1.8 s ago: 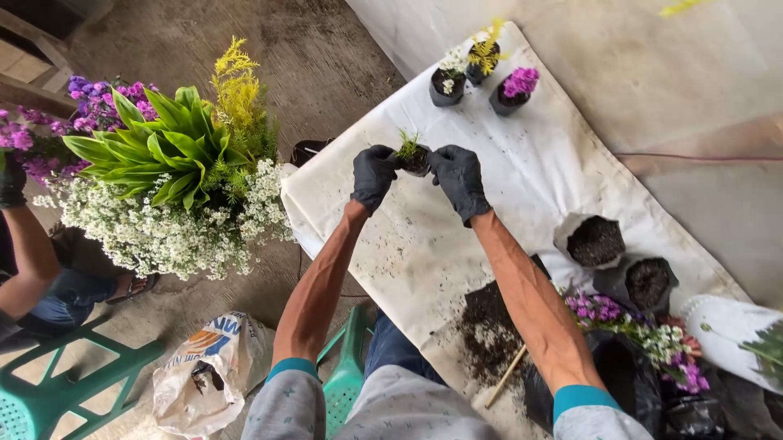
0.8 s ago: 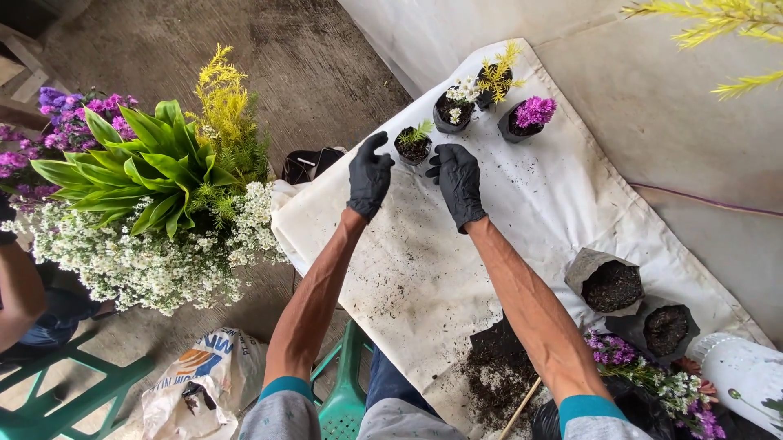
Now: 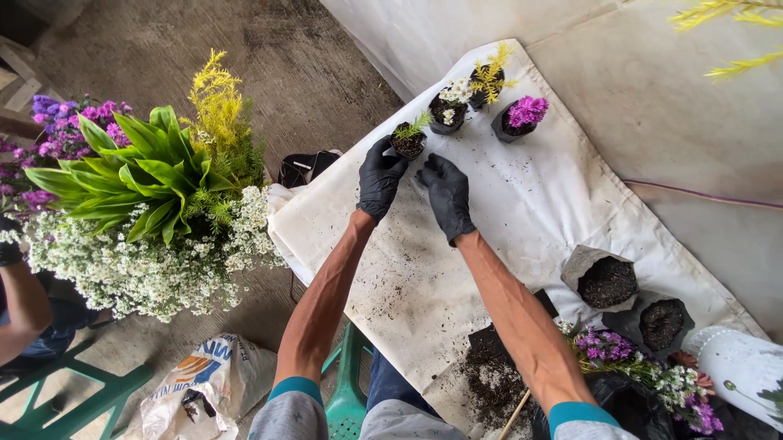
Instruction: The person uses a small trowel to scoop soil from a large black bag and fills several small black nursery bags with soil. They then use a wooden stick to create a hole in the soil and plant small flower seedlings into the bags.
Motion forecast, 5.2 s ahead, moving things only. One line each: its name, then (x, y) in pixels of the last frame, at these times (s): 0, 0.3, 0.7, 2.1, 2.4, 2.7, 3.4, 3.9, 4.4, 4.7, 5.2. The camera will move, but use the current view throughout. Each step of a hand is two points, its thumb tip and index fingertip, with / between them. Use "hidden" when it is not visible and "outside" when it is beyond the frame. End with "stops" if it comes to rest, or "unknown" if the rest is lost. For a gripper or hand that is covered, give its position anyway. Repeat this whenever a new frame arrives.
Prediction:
left hand: (411, 154)/(393, 130) (403, 195)/(386, 171) (429, 375)/(433, 359) (462, 396)/(457, 363) (458, 395)/(455, 362) (455, 389)/(452, 356) outside outside outside outside outside
right hand: (419, 168)/(423, 153) (445, 228)/(447, 218) (500, 373)/(496, 361) outside outside outside outside outside outside outside outside

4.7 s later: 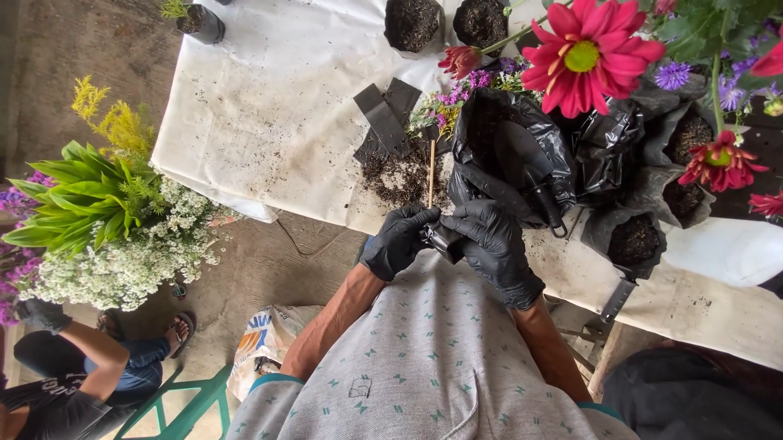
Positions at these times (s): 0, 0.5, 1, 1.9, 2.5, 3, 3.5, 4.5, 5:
small black nursery bag: (443, 240) (452, 221) (450, 212) (450, 224) (442, 215) (440, 215) (437, 217) (426, 213) (420, 217)
left hand: (441, 209)/(435, 220) (420, 196)/(424, 202) (454, 218)/(447, 182) (443, 224)/(444, 206) (441, 209)/(433, 202) (431, 210)/(426, 202) (429, 211)/(426, 200) (420, 202)/(419, 209) (417, 207)/(417, 218)
right hand: (446, 229)/(445, 217) (463, 197)/(460, 196) (456, 197)/(458, 194) (452, 193)/(455, 171) (459, 206)/(453, 188) (450, 219)/(437, 204) (437, 220)/(425, 215) (540, 202)/(543, 184) (555, 209)/(561, 188)

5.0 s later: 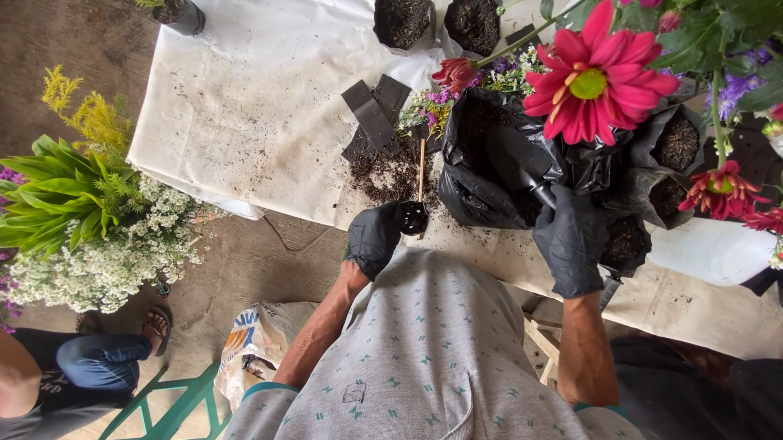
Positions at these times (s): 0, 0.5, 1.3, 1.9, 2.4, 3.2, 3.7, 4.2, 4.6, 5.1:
small black nursery bag: (411, 218) (410, 220) (414, 218) (417, 218) (414, 215) (431, 180) (467, 153) (487, 166) (495, 167) (489, 164)
small black trowel: (524, 167) (538, 206) (504, 201) (501, 185) (516, 168) (507, 174) (536, 191) (542, 193) (542, 194) (544, 186)
left hand: (408, 207)/(408, 218) (403, 209)/(405, 222) (413, 205)/(414, 213) (413, 207)/(415, 215) (408, 204)/(411, 202) (417, 166)/(418, 157) (453, 144)/(453, 131) (484, 149)/(489, 122) (480, 161)/(486, 147) (473, 159)/(481, 149)
right hand: (546, 209)/(552, 189) (564, 222)/(570, 206) (532, 213)/(526, 203) (523, 198)/(519, 191) (528, 196)/(534, 177) (531, 204)/(532, 185) (552, 223)/(563, 204) (593, 239)/(598, 216) (584, 228)/(582, 200) (585, 220)/(565, 178)

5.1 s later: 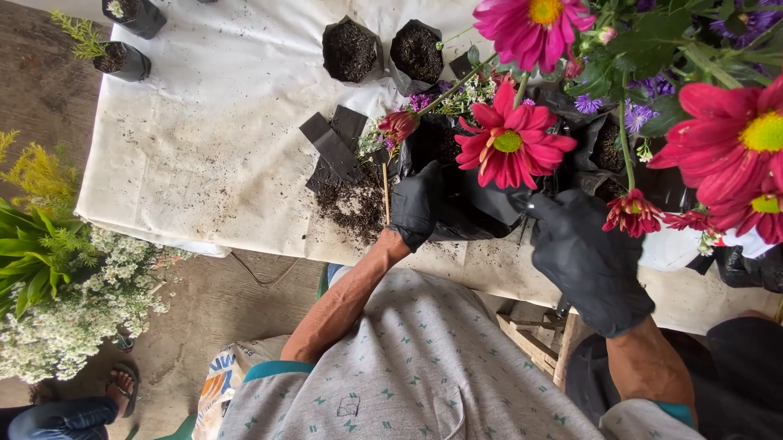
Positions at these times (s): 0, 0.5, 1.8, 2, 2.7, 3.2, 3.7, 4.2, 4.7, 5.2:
left hand: (436, 180)/(442, 170) (428, 170)/(430, 159) (432, 177)/(433, 166) (434, 179)/(434, 165) (436, 177)/(437, 164) (447, 173)/(445, 161) (432, 176)/(428, 159) (425, 173)/(425, 167) (439, 174)/(437, 166) (438, 184)/(444, 193)
right hand: (544, 229)/(521, 193) (540, 243)/(529, 229) (536, 236)/(543, 222) (536, 237)/(537, 217) (527, 212)/(537, 206) (531, 208)/(536, 204) (559, 223)/(546, 195) (488, 193)/(491, 188) (473, 171)/(476, 169) (477, 180)/(477, 180)

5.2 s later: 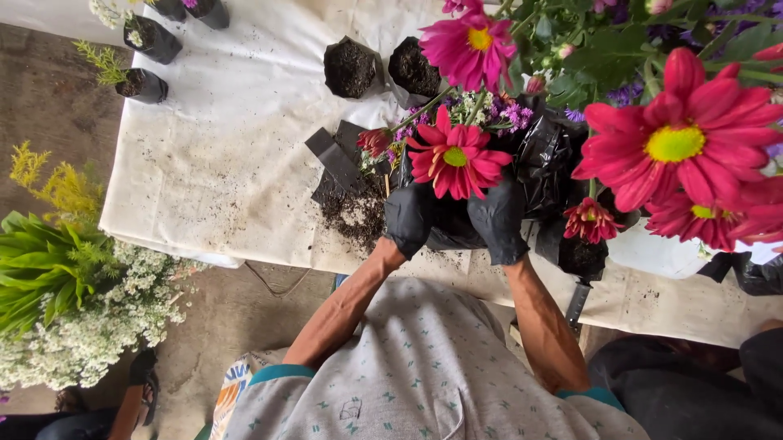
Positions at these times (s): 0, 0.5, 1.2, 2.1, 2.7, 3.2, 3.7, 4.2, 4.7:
small black nursery bag: (450, 202) (451, 199) (347, 225) (349, 218) (342, 221) (345, 220) (342, 221) (350, 214) (354, 213)
left hand: (433, 194)/(440, 203) (429, 193)/(438, 187) (333, 226)/(335, 220) (341, 217)/(347, 216) (330, 216)/(338, 214) (333, 214)/(342, 214) (330, 222)/(315, 204) (345, 198)/(347, 206) (345, 194)/(350, 209)
right hand: (473, 189)/(473, 190) (466, 180)/(474, 177) (362, 216)/(366, 223) (359, 208)/(354, 200) (364, 233)/(345, 219) (356, 225)/(356, 232) (350, 250)/(346, 244) (351, 209)/(362, 216) (350, 216)/(360, 214)

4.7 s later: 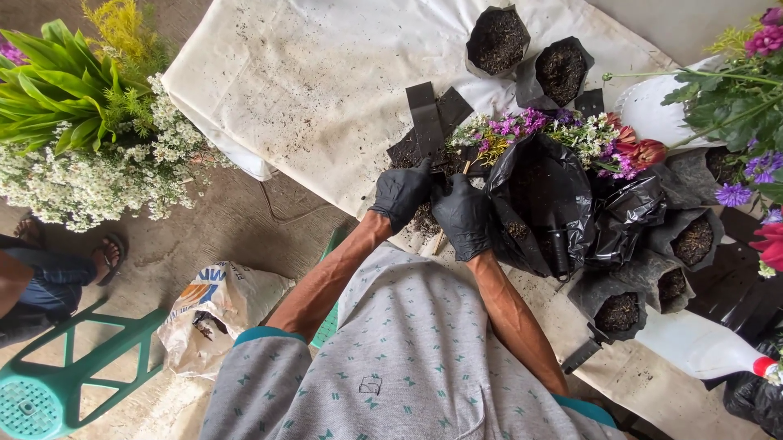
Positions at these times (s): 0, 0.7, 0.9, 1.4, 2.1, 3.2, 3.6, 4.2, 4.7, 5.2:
small black trowel: (552, 218) (552, 218) (552, 218) (552, 218) (552, 218) (555, 219) (559, 215) (562, 253) (578, 271) (583, 260)
left hand: (441, 164)/(430, 179) (426, 187)/(422, 190) (424, 182)/(417, 182) (428, 180)/(417, 164) (430, 165)/(425, 185) (453, 168)/(444, 168) (444, 170)/(441, 177) (482, 221)/(482, 214) (524, 210)/(516, 219) (512, 214)/(509, 226)
right hand: (432, 187)/(442, 189) (440, 182)/(436, 181) (436, 186)/(438, 186) (438, 185)/(445, 183) (440, 184)/(437, 181) (557, 241)/(570, 236) (566, 258)/(576, 243) (576, 292)/(588, 275) (605, 312)/(610, 296) (607, 301)/(612, 287)

